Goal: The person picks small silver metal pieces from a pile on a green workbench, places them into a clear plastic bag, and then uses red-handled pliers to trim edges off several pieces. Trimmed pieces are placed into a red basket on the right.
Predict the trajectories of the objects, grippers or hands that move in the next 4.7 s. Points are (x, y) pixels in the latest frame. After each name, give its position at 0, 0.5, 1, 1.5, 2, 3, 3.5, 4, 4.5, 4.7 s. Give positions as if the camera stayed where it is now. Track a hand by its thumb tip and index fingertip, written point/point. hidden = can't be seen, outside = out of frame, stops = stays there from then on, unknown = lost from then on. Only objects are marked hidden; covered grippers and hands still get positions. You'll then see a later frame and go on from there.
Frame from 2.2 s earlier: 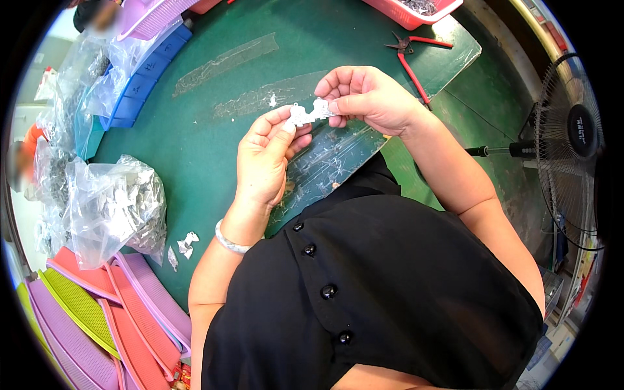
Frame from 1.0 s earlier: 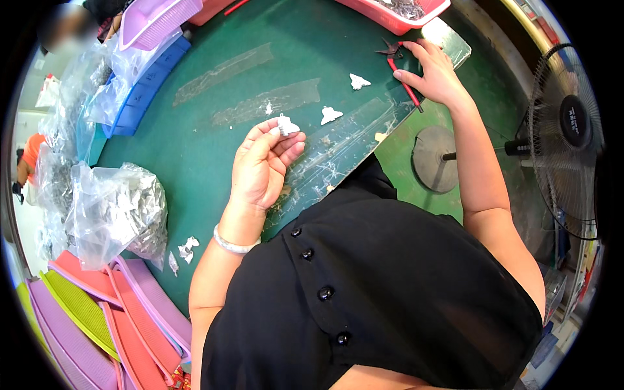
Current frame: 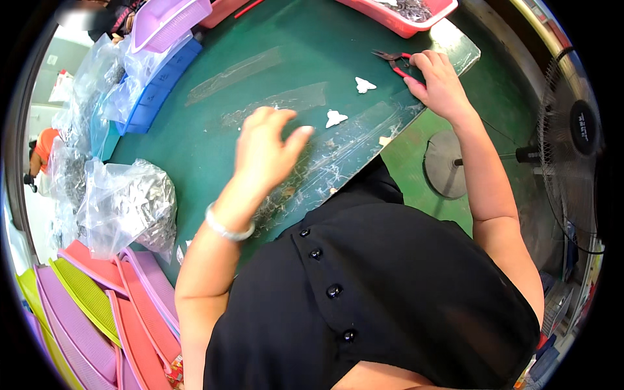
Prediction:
red-handled pliers: (396, 59) (411, 45) (370, 75) (324, 94) (294, 130) (282, 135) (285, 135) (285, 136) (295, 142) (298, 145)
small silver metal piece: (335, 118) (331, 115) (335, 116) (307, 121) (270, 132) (264, 138) (264, 139) (262, 142) (264, 153) (264, 156)
left hand: (302, 129)/(289, 116) (331, 121)/(320, 111) (333, 122)/(324, 118) (311, 128)/(308, 116) (277, 127)/(277, 123) (273, 135)/(273, 129) (274, 135)/(279, 129) (269, 137)/(276, 133) (271, 148)/(281, 143) (272, 150)/(282, 149)
right hand: (413, 79)/(416, 62) (418, 69)/(423, 60) (391, 101)/(383, 95) (341, 132)/(335, 102) (335, 147)/(324, 113) (327, 146)/(318, 117) (325, 150)/(316, 122) (326, 151)/(315, 124) (340, 156)/(322, 137) (345, 158)/(324, 142)

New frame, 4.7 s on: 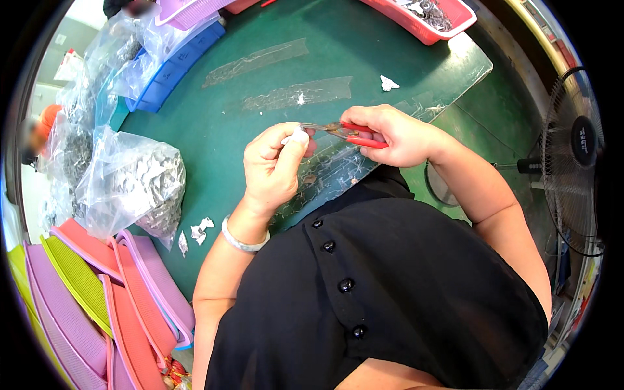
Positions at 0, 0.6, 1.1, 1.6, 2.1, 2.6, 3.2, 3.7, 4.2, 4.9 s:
red-handled pliers: (333, 129) (320, 115) (317, 119) (321, 123) (327, 133) (321, 117) (320, 133) (316, 130) (314, 136) (309, 139)
small silver metal piece: (296, 137) (283, 123) (287, 126) (291, 133) (297, 141) (287, 137) (285, 138) (277, 138) (269, 145) (273, 148)
left hand: (302, 133)/(310, 134) (284, 119)/(297, 119) (288, 121)/(301, 121) (296, 128)/(309, 129) (301, 141)/(314, 139) (287, 132)/(301, 134) (287, 131)/(299, 136) (263, 127)/(279, 143) (262, 128)/(271, 154) (264, 129)/(274, 157)
right hand: (369, 150)/(349, 132) (348, 146)/(334, 108) (348, 145)/(337, 111) (352, 146)/(342, 117) (367, 161)/(348, 141) (346, 160)/(329, 139) (346, 164)/(337, 142) (344, 167)/(335, 150) (344, 168)/(331, 137) (345, 159)/(335, 123)

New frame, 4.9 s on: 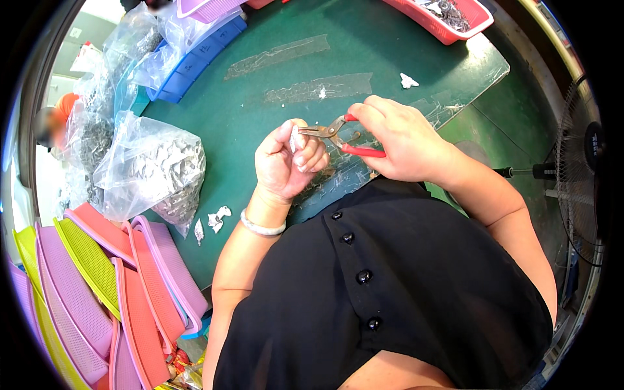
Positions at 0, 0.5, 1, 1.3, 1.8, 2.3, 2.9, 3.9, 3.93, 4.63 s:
red-handled pliers: (331, 132) (334, 126) (340, 127) (344, 121) (356, 123) (396, 64) (389, 63) (409, 51) (408, 52) (382, 86)
small silver metal piece: (294, 138) (298, 134) (304, 135) (299, 131) (291, 141) (340, 76) hidden hidden hidden hidden
small silver metal piece: (408, 81) (408, 81) (408, 81) (408, 81) (408, 81) (408, 81) (408, 81) (388, 80) (388, 79) (350, 68)
left hand: (287, 120)/(296, 147) (288, 117)/(303, 139) (294, 119)/(308, 140) (294, 113)/(299, 140) (295, 123)/(289, 156) (336, 66)/(350, 72) (351, 13)/(349, 9) (381, 81)/(383, 82) (381, 81)/(382, 81) (349, 80)/(343, 75)
right hand: (365, 152)/(356, 116) (369, 143)/(362, 113) (369, 149)/(363, 124) (366, 151)/(362, 131) (376, 155)/(368, 127) (405, 93)/(415, 68) (409, 93)/(410, 64) (418, 87)/(419, 60) (418, 88)/(418, 60) (386, 122)/(391, 100)

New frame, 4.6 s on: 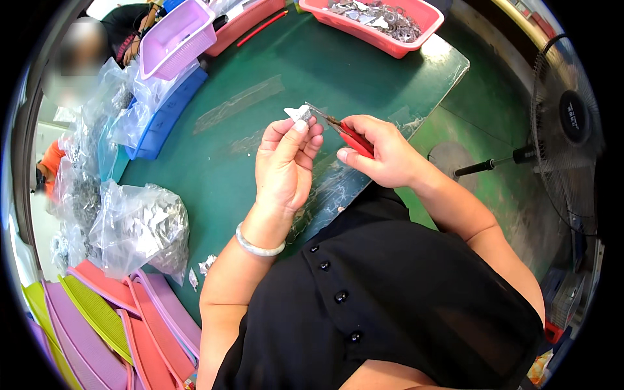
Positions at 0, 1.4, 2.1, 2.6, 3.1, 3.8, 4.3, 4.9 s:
red-handled pliers: (333, 122) (314, 156) (325, 128) (310, 154) (309, 159) (312, 158) (294, 150) (284, 147)
small silver metal piece: (297, 114) (286, 160) (276, 159) (276, 157) (274, 159) (276, 159) (261, 154) (251, 159)
left hand: (299, 125)/(293, 121) (296, 159)/(305, 160) (270, 159)/(272, 133) (268, 155)/(274, 148) (271, 156)/(276, 152) (281, 157)/(292, 160) (264, 149)/(275, 156) (255, 155)/(268, 155)
right hand: (342, 157)/(345, 133) (344, 194)/(336, 186) (342, 165)/(335, 139) (325, 189)/(323, 164) (324, 192)/(321, 177) (329, 185)/(327, 170) (319, 171)/(311, 157) (309, 177)/(300, 161)

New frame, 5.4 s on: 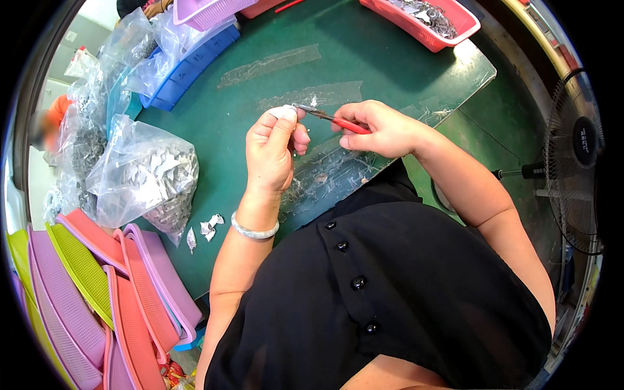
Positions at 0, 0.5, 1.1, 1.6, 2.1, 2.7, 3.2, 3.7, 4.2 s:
red-handled pliers: (323, 115) (321, 116) (323, 119) (325, 102) (323, 116) (318, 118) (312, 115) (329, 97) (325, 120)
left hand: (288, 112)/(300, 115) (288, 113)/(300, 116) (289, 114)/(300, 120) (280, 109)/(296, 111) (287, 113)/(303, 117) (286, 111)/(296, 118) (284, 111)/(293, 118) (287, 115)/(278, 96) (293, 123)/(276, 101)
right hand: (345, 146)/(340, 132) (344, 146)/(341, 134) (349, 142)/(341, 129) (350, 133)/(339, 119) (348, 145)/(342, 134) (345, 139)/(336, 127) (343, 134)/(334, 118) (349, 128)/(342, 107) (343, 150)/(339, 129)

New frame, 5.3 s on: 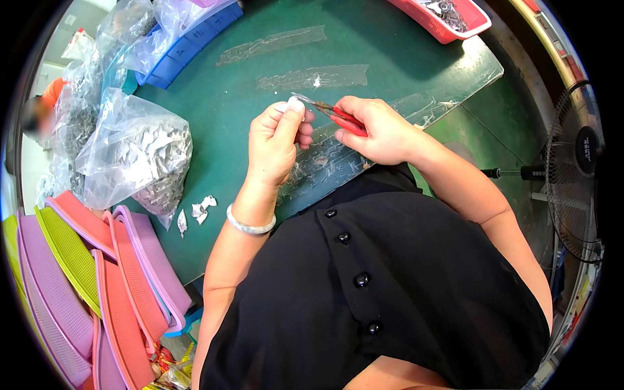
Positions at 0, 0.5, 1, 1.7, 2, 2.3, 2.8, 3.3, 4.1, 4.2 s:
red-handled pliers: (324, 107) (321, 113) (320, 120) (315, 125) (323, 137) (340, 164) (338, 184) (328, 172) (336, 184) (337, 188)
small silver metal piece: (294, 105) (289, 114) (293, 120) (288, 124) (293, 140) (310, 174) (307, 196) (302, 184) (309, 196) (311, 201)
left hand: (296, 105)/(308, 116) (296, 109)/(308, 125) (296, 118)/(311, 133) (293, 118)/(305, 138) (301, 134)/(303, 157) (328, 170)/(322, 194) (321, 198)/(318, 216) (317, 181)/(318, 206) (324, 195)/(320, 214) (326, 202)/(321, 220)
right hand: (341, 136)/(341, 118) (340, 148)/(339, 131) (348, 162)/(338, 149) (335, 155)/(332, 133) (348, 175)/(340, 154) (375, 199)/(360, 178) (376, 225)/(353, 207) (372, 219)/(352, 202) (378, 219)/(357, 202) (378, 225)/(357, 208)

